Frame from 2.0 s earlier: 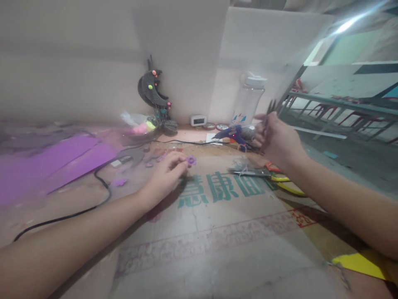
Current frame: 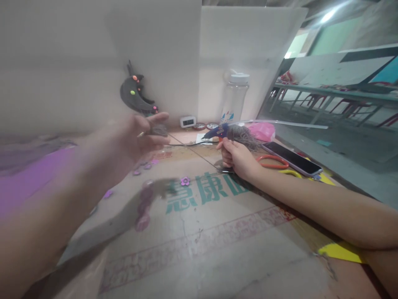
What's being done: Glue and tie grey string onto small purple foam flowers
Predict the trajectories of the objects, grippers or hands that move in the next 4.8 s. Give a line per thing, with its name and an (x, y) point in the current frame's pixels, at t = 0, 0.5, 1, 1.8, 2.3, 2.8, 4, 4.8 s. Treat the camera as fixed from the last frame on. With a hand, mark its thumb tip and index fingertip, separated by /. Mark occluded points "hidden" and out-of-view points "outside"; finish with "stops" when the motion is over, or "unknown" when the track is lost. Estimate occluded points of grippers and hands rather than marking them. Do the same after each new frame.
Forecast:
pink thread snips: (224, 140) (231, 150) (222, 148) (220, 163) (225, 162) (217, 163) (216, 166) (214, 161)
piece of grey string: (198, 154) (193, 169) (191, 174) (189, 173) (193, 170) (199, 174) (196, 192) (209, 201)
left hand: (144, 118)/(145, 137) (173, 156)/(172, 149) (173, 175)/(165, 181) (173, 171)/(166, 178) (179, 162)/(186, 159) (197, 183)/(199, 164) (203, 181)/(204, 186) (206, 198)/(211, 194)
right hand: (222, 137)/(221, 148) (219, 145)/(220, 157) (210, 158)/(212, 168) (210, 170)/(214, 179) (204, 172)/(207, 177) (201, 172)/(197, 178) (197, 177)/(199, 184) (200, 170)/(205, 178)

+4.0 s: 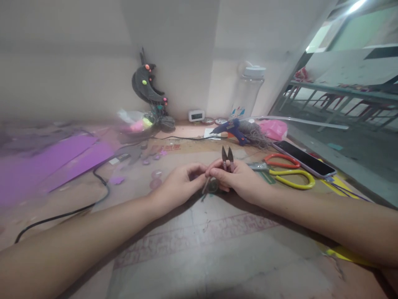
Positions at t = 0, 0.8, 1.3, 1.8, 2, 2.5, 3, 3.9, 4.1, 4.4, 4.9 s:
pink thread snips: (228, 160) (226, 155) (223, 158) (221, 165) (219, 167) (216, 170) (216, 167) (220, 174) (217, 179) (224, 164) (225, 163)
piece of grey string: (206, 184) (219, 194) (205, 163) (207, 162) (203, 167) (200, 173) (192, 174) (195, 180) (197, 179) (202, 172) (209, 173)
left hand: (213, 174)/(213, 179) (215, 191)/(221, 188) (204, 161)/(206, 164) (209, 164)/(211, 165) (214, 174)/(216, 160) (211, 173)/(212, 175) (200, 164)/(204, 172) (203, 161)/(199, 175) (204, 162)/(199, 176) (198, 172)/(207, 159) (207, 168)/(208, 172)
right hand: (209, 169)/(209, 177) (212, 162)/(214, 171) (217, 157)/(206, 173) (224, 149)/(206, 175) (223, 150)/(201, 178) (219, 156)/(209, 187) (218, 153)/(211, 177) (202, 181)/(203, 187) (198, 191)/(200, 191) (207, 171)/(209, 180) (214, 166)/(211, 177)

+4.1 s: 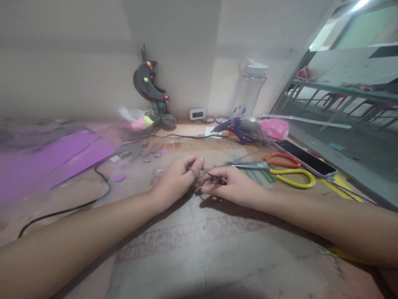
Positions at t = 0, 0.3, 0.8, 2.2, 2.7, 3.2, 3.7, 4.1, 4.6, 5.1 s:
pink thread snips: (217, 178) (225, 162) (225, 161) (212, 163) (219, 155) (211, 161) (211, 158) (213, 155) (216, 146) (223, 149)
piece of grey string: (197, 177) (202, 171) (210, 171) (204, 165) (201, 160) (195, 152) (198, 153) (197, 154) (196, 152) (192, 149)
left hand: (204, 160)/(200, 174) (198, 171)/(208, 157) (207, 166)/(209, 170) (201, 165)/(200, 170) (201, 160)/(201, 166) (198, 153)/(199, 159) (193, 153)/(197, 155) (196, 157)/(199, 162) (195, 154)/(198, 159) (193, 151)/(194, 158)
right hand: (198, 189)/(200, 189) (208, 170)/(209, 178) (215, 164)/(211, 175) (216, 165)/(210, 165) (222, 159)/(213, 156) (214, 167)/(209, 159) (213, 164)/(209, 156) (215, 161)/(210, 155) (221, 150)/(213, 141) (224, 165)/(231, 185)

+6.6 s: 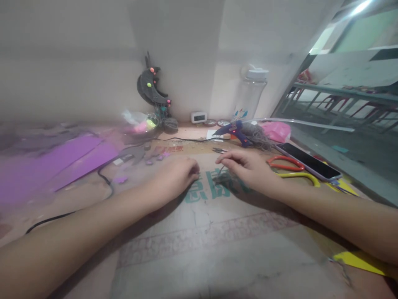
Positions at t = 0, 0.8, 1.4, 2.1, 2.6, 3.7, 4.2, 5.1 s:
small purple foam flower: hidden (210, 173) (212, 171) (211, 170) (211, 171) (211, 172) (212, 173) (204, 162)
piece of grey string: (220, 170) (216, 177) (219, 181) (219, 179) (218, 178) (217, 180) (217, 180) (208, 178)
left hand: (199, 175)/(199, 176) (213, 175)/(212, 166) (214, 171)/(211, 179) (213, 170)/(208, 179) (213, 173)/(210, 177) (214, 175)/(210, 178) (212, 171)/(209, 180) (205, 161)/(205, 164)
right hand: (223, 159)/(219, 163) (212, 173)/(215, 177) (219, 162)/(220, 170) (221, 161)/(219, 167) (216, 169)/(216, 175) (215, 172)/(215, 178) (217, 170)/(216, 176) (214, 182)/(211, 185)

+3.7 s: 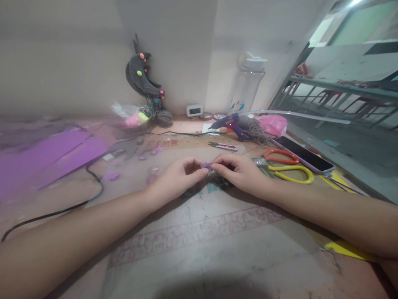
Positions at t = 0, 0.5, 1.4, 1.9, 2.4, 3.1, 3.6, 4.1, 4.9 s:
small purple foam flower: (207, 167) (208, 167) (200, 157) (211, 178) (211, 175) (210, 170) (213, 173) (212, 170) (204, 159)
piece of grey string: (213, 174) (213, 175) (204, 173) hidden hidden (214, 178) (214, 182) (215, 179) (212, 173)
blue hot glue gun: (228, 123) (228, 123) (228, 123) (228, 123) (228, 123) (228, 123) (228, 124) (239, 118) (249, 145)
left hand: (209, 170)/(206, 173) (207, 166)/(204, 174) (201, 155)/(201, 159) (212, 174)/(211, 179) (210, 169)/(209, 177) (209, 167)/(206, 173) (211, 169)/(209, 174) (211, 168)/(208, 173) (203, 160)/(201, 163)
right hand: (211, 166)/(211, 172) (213, 164)/(212, 171) (209, 177)/(207, 180) (213, 170)/(210, 172) (214, 160)/(207, 151) (222, 149)/(222, 152) (237, 132)/(237, 126) (235, 128)/(237, 128) (238, 151)/(236, 154)

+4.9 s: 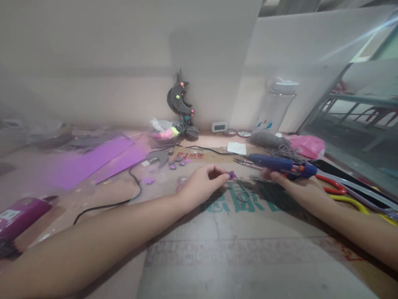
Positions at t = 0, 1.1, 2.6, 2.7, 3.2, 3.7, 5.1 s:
blue hot glue gun: (281, 166) (271, 182) hidden (270, 181) stops
right hand: (268, 171)/(264, 174) (260, 187)/(267, 190) unknown

